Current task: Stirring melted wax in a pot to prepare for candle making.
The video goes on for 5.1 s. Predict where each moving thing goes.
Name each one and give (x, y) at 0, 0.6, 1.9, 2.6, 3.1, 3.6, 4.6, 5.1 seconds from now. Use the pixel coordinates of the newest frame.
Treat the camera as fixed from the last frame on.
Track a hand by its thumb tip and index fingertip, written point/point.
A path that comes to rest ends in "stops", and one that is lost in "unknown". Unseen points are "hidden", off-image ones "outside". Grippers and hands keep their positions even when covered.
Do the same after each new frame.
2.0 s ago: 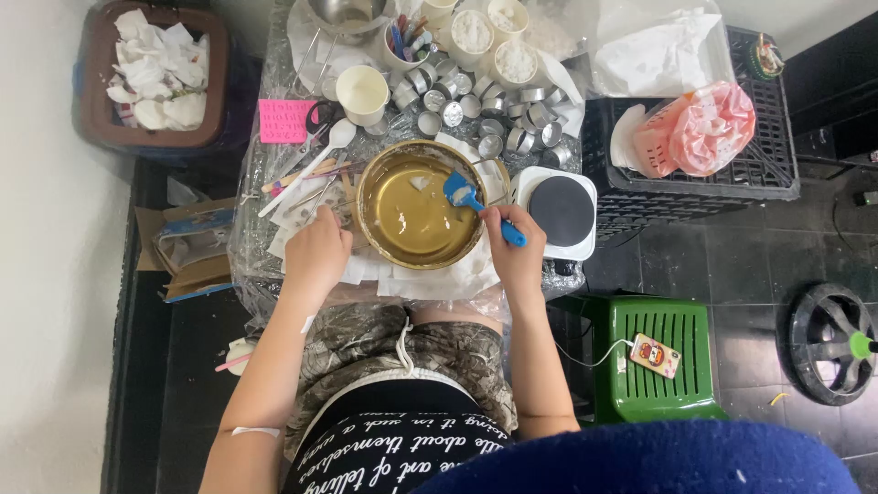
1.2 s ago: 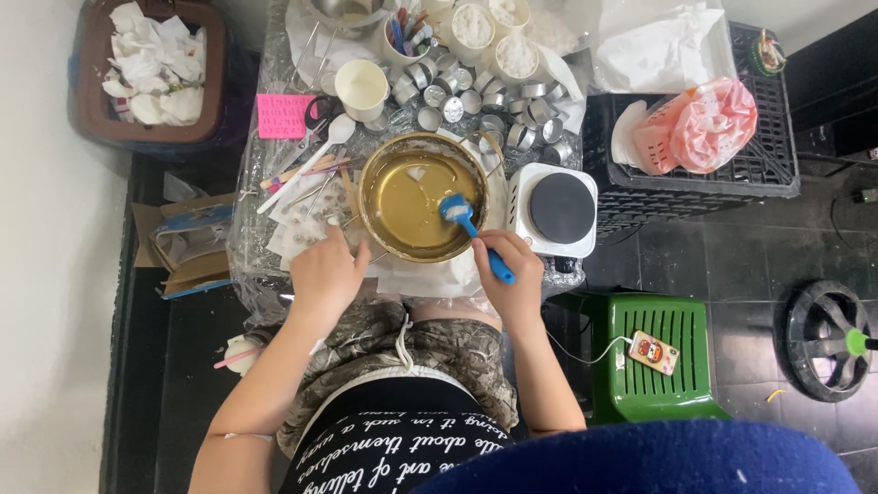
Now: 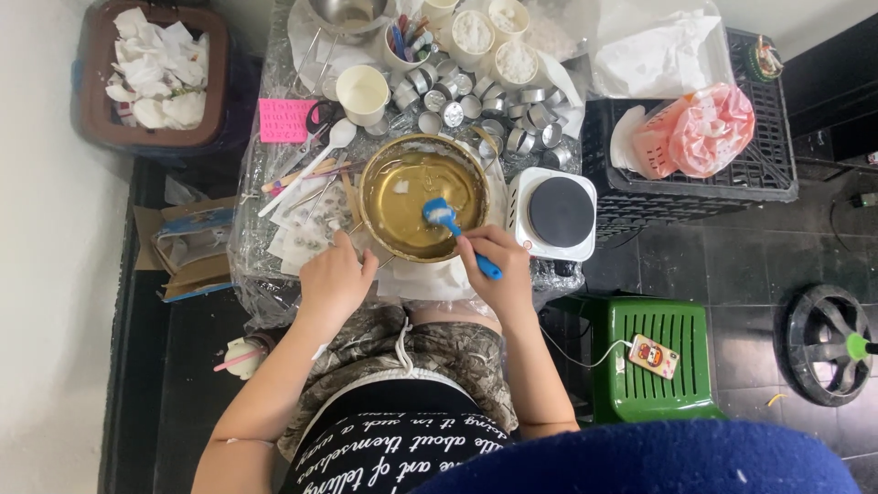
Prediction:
blue silicone spatula: (460, 235) (461, 206) (448, 203) (491, 199) (480, 170) (472, 175) (481, 163) (480, 147)
left hand: (367, 251)/(343, 252) (364, 251)/(343, 253) (364, 250)/(345, 252) (372, 253)/(349, 244) (372, 255)/(351, 243) (350, 219)/(343, 214) (347, 141)/(342, 146) (364, 128)/(361, 127)
right hand: (460, 240)/(458, 244) (465, 213)/(468, 212) (444, 209)/(449, 208) (494, 196)/(502, 193) (483, 170)/(489, 166) (476, 188)/(467, 176) (493, 175)/(480, 168) (487, 157)/(477, 149)

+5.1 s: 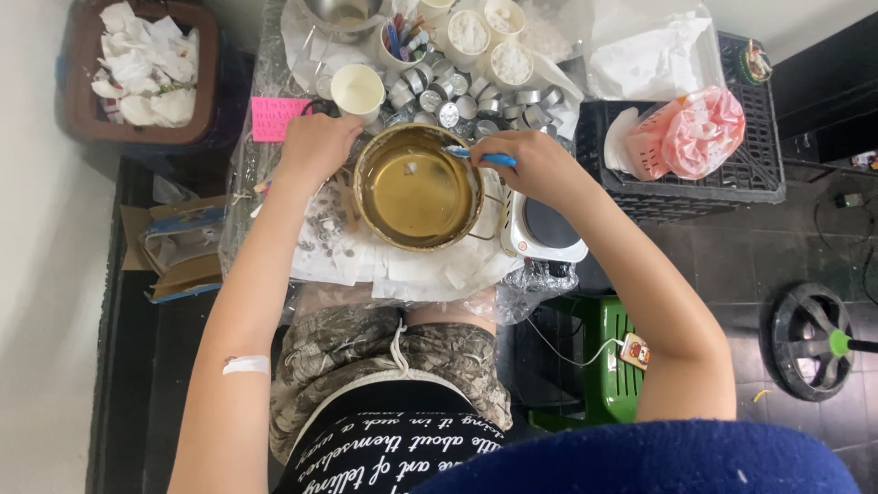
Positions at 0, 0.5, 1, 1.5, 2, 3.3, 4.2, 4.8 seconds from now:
blue silicone spatula: (477, 155) (473, 154) (476, 166) (481, 168) (481, 179) (495, 190) (497, 187) (490, 195)
right hand: (484, 165)/(474, 157) (476, 166)/(469, 158) (477, 172)/(473, 167) (482, 172)/(480, 167) (464, 184)/(473, 177) (498, 200)/(489, 194) (496, 193)/(493, 191) (489, 206)/(487, 199)

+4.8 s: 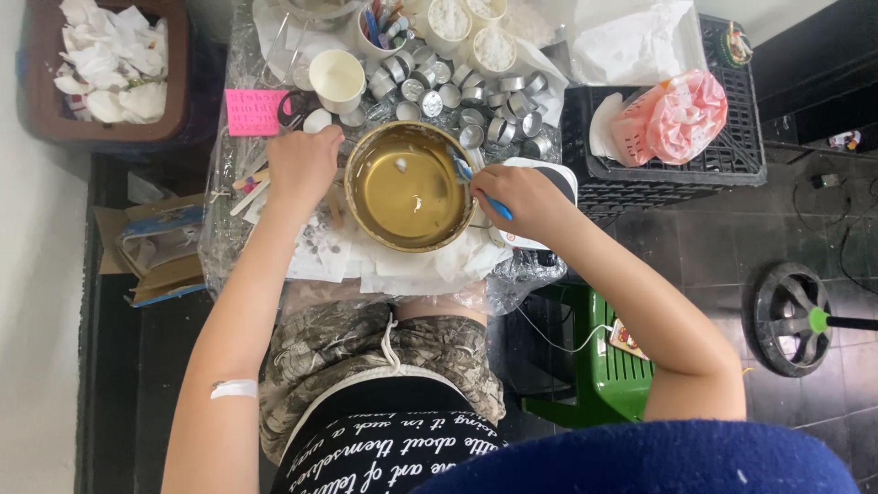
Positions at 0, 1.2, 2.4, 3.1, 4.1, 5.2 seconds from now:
blue silicone spatula: (479, 188) (485, 185) (483, 192) (482, 197) (474, 223) (429, 227)
left hand: (340, 137)/(334, 139) (339, 145)/(334, 148) (335, 144)/(332, 145) (331, 149)/(324, 155) (349, 236)/(331, 235) (382, 268)/(357, 260)
right hand: (479, 199)/(476, 192) (485, 197)/(481, 189) (480, 196)/(478, 194) (478, 203)/(479, 201) (465, 222)/(474, 221) (435, 232)/(439, 240)

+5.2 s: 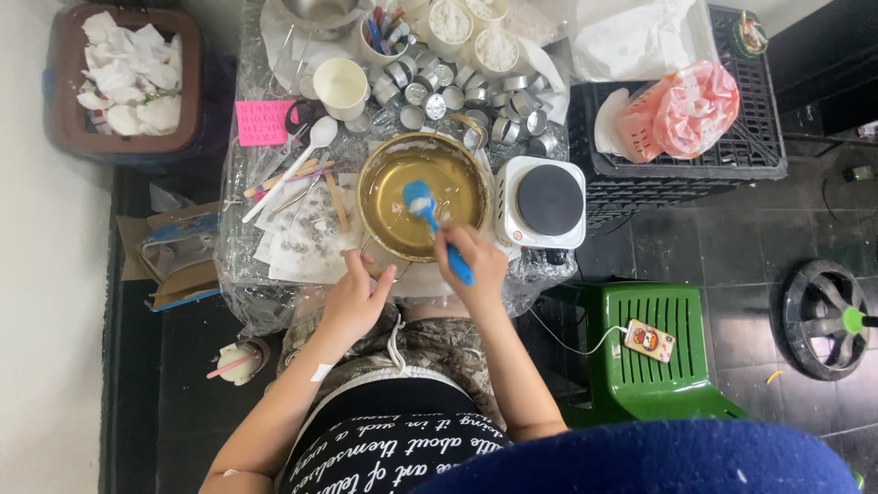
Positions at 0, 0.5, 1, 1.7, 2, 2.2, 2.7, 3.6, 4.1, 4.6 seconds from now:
blue silicone spatula: (435, 228) (479, 217) (443, 227) (457, 181) (448, 228) (433, 219) (452, 198) (450, 204) (435, 192) (464, 221)
right hand: (441, 233)/(445, 240) (489, 193)/(483, 206) (437, 206)/(444, 211) (455, 166)/(463, 177) (435, 237)/(452, 233) (421, 233)/(429, 219) (445, 202)/(449, 199) (446, 206)/(449, 202) (430, 199)/(433, 195) (461, 219)/(459, 218)

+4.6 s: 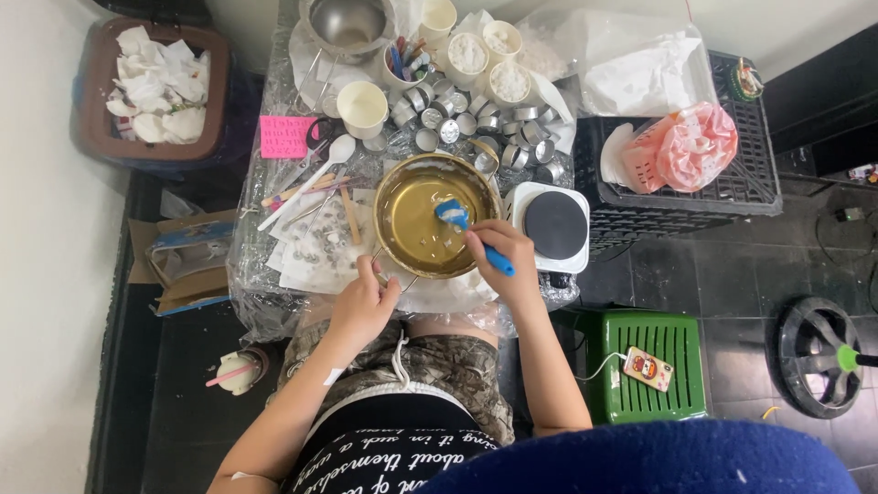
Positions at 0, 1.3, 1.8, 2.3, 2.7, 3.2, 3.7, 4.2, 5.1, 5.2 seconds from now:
blue silicone spatula: (472, 236) (463, 210) (465, 255) (463, 239) (448, 242) (459, 264) (458, 241) (440, 221) (470, 174) (470, 160)
left hand: (396, 280)/(375, 270) (394, 282)/(375, 271) (394, 281)/(376, 272) (394, 282)/(375, 271) (395, 282)/(375, 272) (395, 282)/(376, 272) (392, 283)/(373, 272) (394, 285)/(374, 272) (340, 180)/(339, 177) (346, 166)/(344, 164)
right hand: (469, 234)/(467, 233) (461, 211)/(461, 209) (456, 260)/(458, 260) (455, 245)/(459, 242) (439, 251)/(444, 248) (453, 270)/(456, 266) (451, 246)/(454, 244) (432, 232)/(437, 225) (472, 186)/(466, 177) (469, 171)/(464, 161)

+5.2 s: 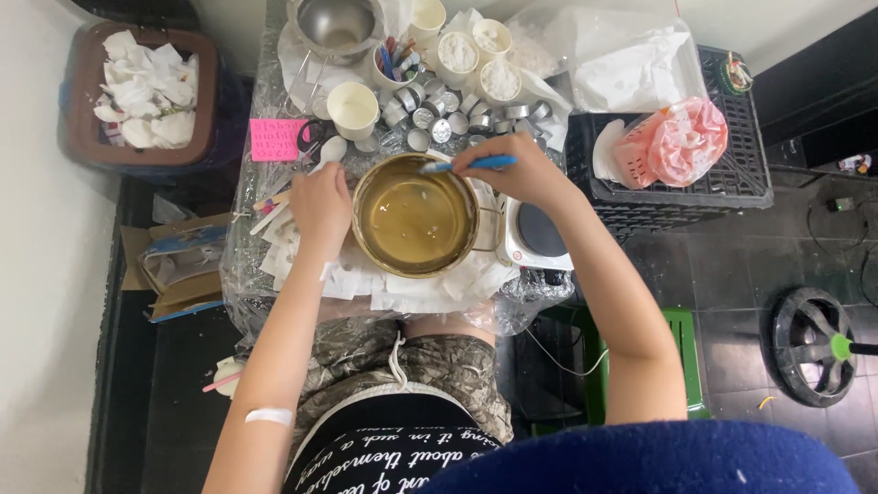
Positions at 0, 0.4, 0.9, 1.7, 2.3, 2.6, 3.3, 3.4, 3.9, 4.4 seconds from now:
blue silicone spatula: (465, 165) (479, 170) (476, 180) (485, 195) (488, 198) (491, 193) (492, 216) (493, 222) (479, 258) (420, 275)
gold metal pot with wire handles: (416, 214) (417, 209) (418, 212) (420, 213) (420, 214) (419, 216) (418, 226) stops
left hand: (340, 171)/(339, 169) (354, 156)/(353, 156) (358, 156)/(356, 157) (356, 161)/(355, 160) (352, 164)/(353, 164) (343, 181)/(341, 184) (337, 222)/(337, 228) (338, 218)/(338, 223) (339, 225)/(337, 228) (340, 231)/(337, 230)
right hand: (464, 175)/(459, 165) (476, 179)/(472, 172) (472, 192)/(469, 184) (484, 201)/(482, 195) (487, 186)/(492, 187) (486, 201)/(485, 192) (488, 223)/(486, 215) (488, 226)/(487, 219) (481, 259)/(482, 258) (429, 276)/(427, 274)

